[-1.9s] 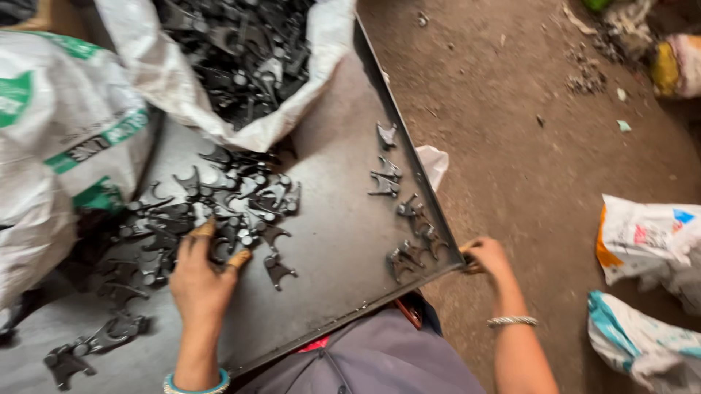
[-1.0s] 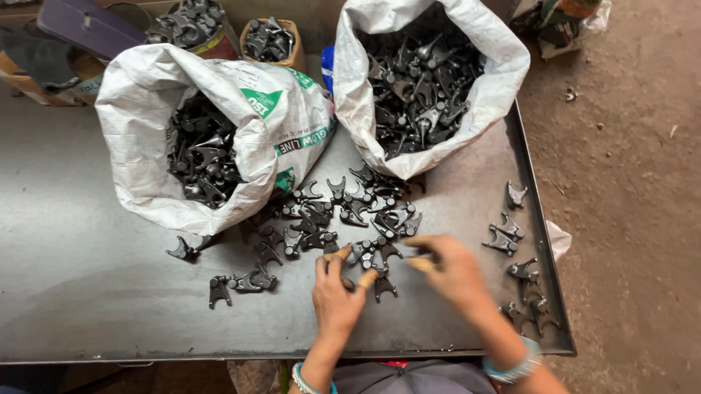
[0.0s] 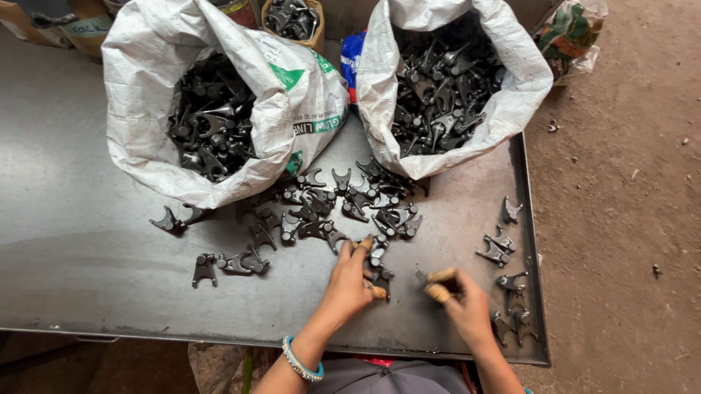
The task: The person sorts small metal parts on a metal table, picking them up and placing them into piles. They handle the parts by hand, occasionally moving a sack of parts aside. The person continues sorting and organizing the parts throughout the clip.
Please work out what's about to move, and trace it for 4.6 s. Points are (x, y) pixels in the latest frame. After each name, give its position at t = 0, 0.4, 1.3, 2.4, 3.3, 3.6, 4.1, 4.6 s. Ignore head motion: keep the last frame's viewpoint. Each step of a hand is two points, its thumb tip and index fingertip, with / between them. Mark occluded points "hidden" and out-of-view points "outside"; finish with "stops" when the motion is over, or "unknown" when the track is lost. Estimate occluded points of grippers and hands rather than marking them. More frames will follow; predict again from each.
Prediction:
bunch of dark metal forks: hidden (347, 282) hidden (358, 306) (363, 319) (380, 318) (357, 318) (386, 320)
dark metal fork part: (434, 286) (394, 286) (418, 300) hidden hidden hidden hidden hidden
dark metal fork part: hidden (383, 258) (383, 258) (399, 277) (435, 310) hidden hidden hidden
dark metal fork part: (410, 227) (410, 227) (410, 227) (410, 227) (410, 227) (410, 227) (432, 279) hidden
left hand: (380, 293)/(369, 241) (333, 257)/(351, 258) (374, 273)/(382, 271) (341, 273)/(367, 270) (353, 283)/(376, 286) (364, 276)/(390, 285) (346, 285)/(368, 284) (369, 287)/(391, 288)
right hand: (430, 287)/(432, 277) (384, 281)/(404, 265) (424, 306)/(418, 285) (404, 292)/(393, 266) (449, 308)/(434, 282) (407, 268)/(404, 252) (429, 287)/(442, 278) (429, 245)/(426, 223)

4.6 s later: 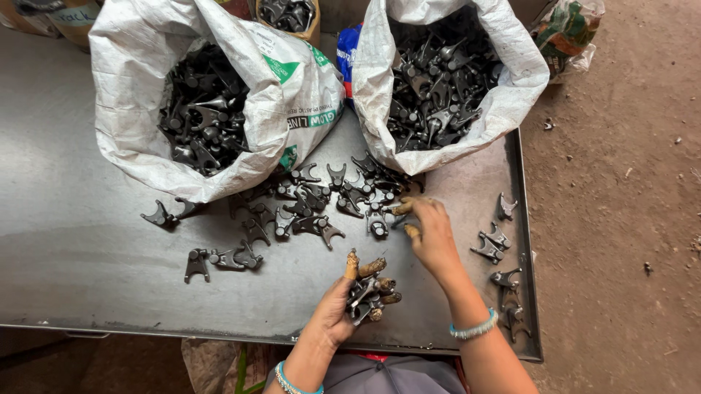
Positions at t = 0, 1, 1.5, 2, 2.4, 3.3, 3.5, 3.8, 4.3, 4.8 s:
bunch of dark metal forks: (368, 297) (377, 329) (365, 309) (346, 313) (350, 314) (133, 109) hidden hidden hidden hidden
dark metal fork part: (403, 216) (424, 266) hidden hidden hidden hidden hidden hidden hidden hidden
dark metal fork part: (378, 225) (378, 225) (395, 248) (424, 285) (411, 291) (392, 288) (392, 288) (402, 287) (451, 289) (404, 295)
left hand: (352, 267)/(373, 268) (356, 290)/(386, 292) (340, 287)/(368, 271) (336, 281)/(353, 279) (344, 283)/(365, 273) (84, 81)/(121, 81) (103, 25)/(116, 26) (290, 170)/(263, 140) (334, 282)/(324, 261) (363, 282)/(386, 287)
right hand: (406, 228)/(403, 209) (404, 271)/(403, 264) (390, 264)/(393, 243) (419, 293)/(422, 276) (404, 322)/(416, 293) (601, 287)/(631, 281) (581, 276)/(601, 269) (417, 307)/(427, 274) (477, 293)/(461, 281) (436, 303)/(424, 291)

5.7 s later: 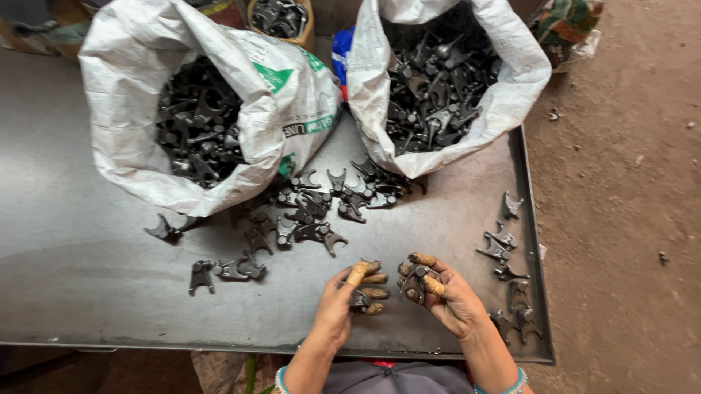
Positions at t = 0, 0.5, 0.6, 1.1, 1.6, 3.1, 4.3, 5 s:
bunch of dark metal forks: hidden (286, 247) (287, 245) (349, 273) (339, 287) (371, 306) (368, 302) (372, 295)
dark metal fork part: hidden hidden hidden hidden (408, 247) (408, 247) (412, 252) (431, 273)
left hand: (360, 270)/(375, 267) (310, 242)/(295, 218) (302, 241)/(285, 212) (362, 273)/(360, 247) (356, 280)/(357, 258) (361, 274)/(379, 278) (350, 271)/(381, 281) (355, 265)/(381, 265)
right hand: (427, 278)/(413, 257) (341, 212)/(342, 173) (337, 214)/(332, 174) (392, 282)/(392, 255) (417, 297)/(415, 268) (410, 296)/(414, 276) (410, 263)/(411, 243) (452, 266)/(434, 266)

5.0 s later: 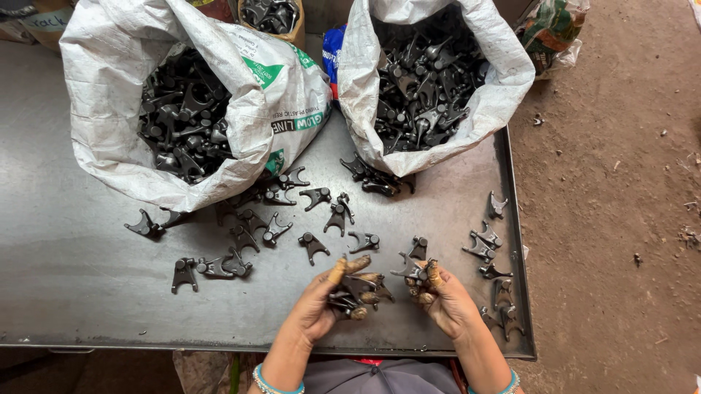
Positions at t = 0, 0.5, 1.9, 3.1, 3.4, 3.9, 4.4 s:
bunch of dark metal forks: (356, 293) (367, 296) (350, 306) (358, 297) (357, 298) (342, 273) hidden
dark metal fork part: hidden hidden (371, 283) (389, 286) (383, 274) (369, 251) (385, 249)
left hand: (340, 263)/(365, 263) (351, 271)/(374, 269) (340, 283)/(354, 270) (363, 284)/(364, 277) (357, 278)/(357, 275) (323, 251)/(342, 249) (305, 209)/(314, 180)
right hand: (435, 266)/(418, 266) (410, 254)/(423, 248) (363, 296)/(368, 275) (406, 283)/(403, 261) (402, 278)/(390, 268) (370, 267)/(373, 245) (385, 258)/(392, 237)

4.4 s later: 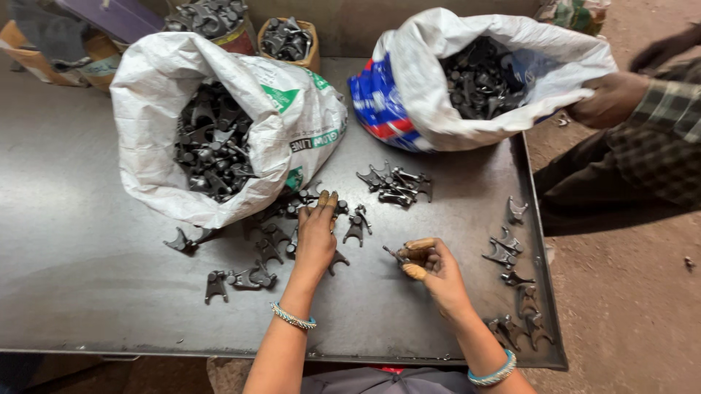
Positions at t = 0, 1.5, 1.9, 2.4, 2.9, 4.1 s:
cluster of dark metal forks: (396, 185) (393, 185) (396, 210) (381, 253) stops
dark metal fork part: hidden hidden hidden hidden (412, 295) (433, 287)
left hand: (326, 222)/(334, 194) (383, 202)/(373, 175) (385, 222)/(387, 198) (348, 291)/(334, 272) (371, 304)/(333, 252) (347, 286)/(364, 274)
right hand: (405, 267)/(411, 247) (388, 202)/(414, 163) (400, 230)/(406, 195) (415, 303)/(422, 272) (404, 306)/(410, 291) (435, 293)/(438, 276)

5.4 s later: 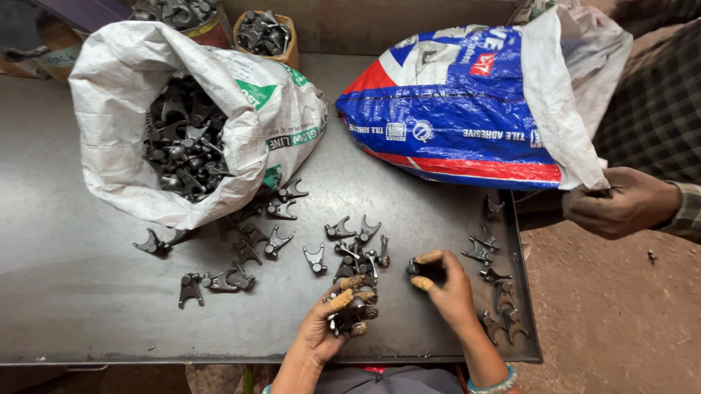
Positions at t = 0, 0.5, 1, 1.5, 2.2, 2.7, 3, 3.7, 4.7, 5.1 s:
bunch of dark metal forks: (347, 313) (368, 314) (347, 312) (353, 311) (145, 168) hidden hidden hidden hidden hidden
dark metal fork part: hidden (391, 260) (409, 266) (419, 276) (464, 288) (567, 271) hidden hidden hidden hidden
dark metal fork part: hidden hidden hidden hidden hidden hidden hidden (378, 279) (400, 279) (357, 275)
left hand: (345, 295)/(352, 280) (351, 285)/(374, 289) (326, 290)/(347, 285) (335, 293)/(354, 289) (118, 159)/(115, 149) (221, 184)/(203, 173) (300, 264)/(280, 239) (353, 290)/(323, 240) (358, 277)/(365, 270) (323, 268)/(334, 263)
right hand: (412, 279)/(421, 259) (391, 274)/(390, 255) (404, 278)/(412, 261) (439, 273)/(420, 268) (478, 285)/(472, 279) (575, 263)/(578, 262) (550, 246)/(555, 248) (385, 285)/(381, 262) (414, 269)/(405, 271) (376, 282)/(356, 266)

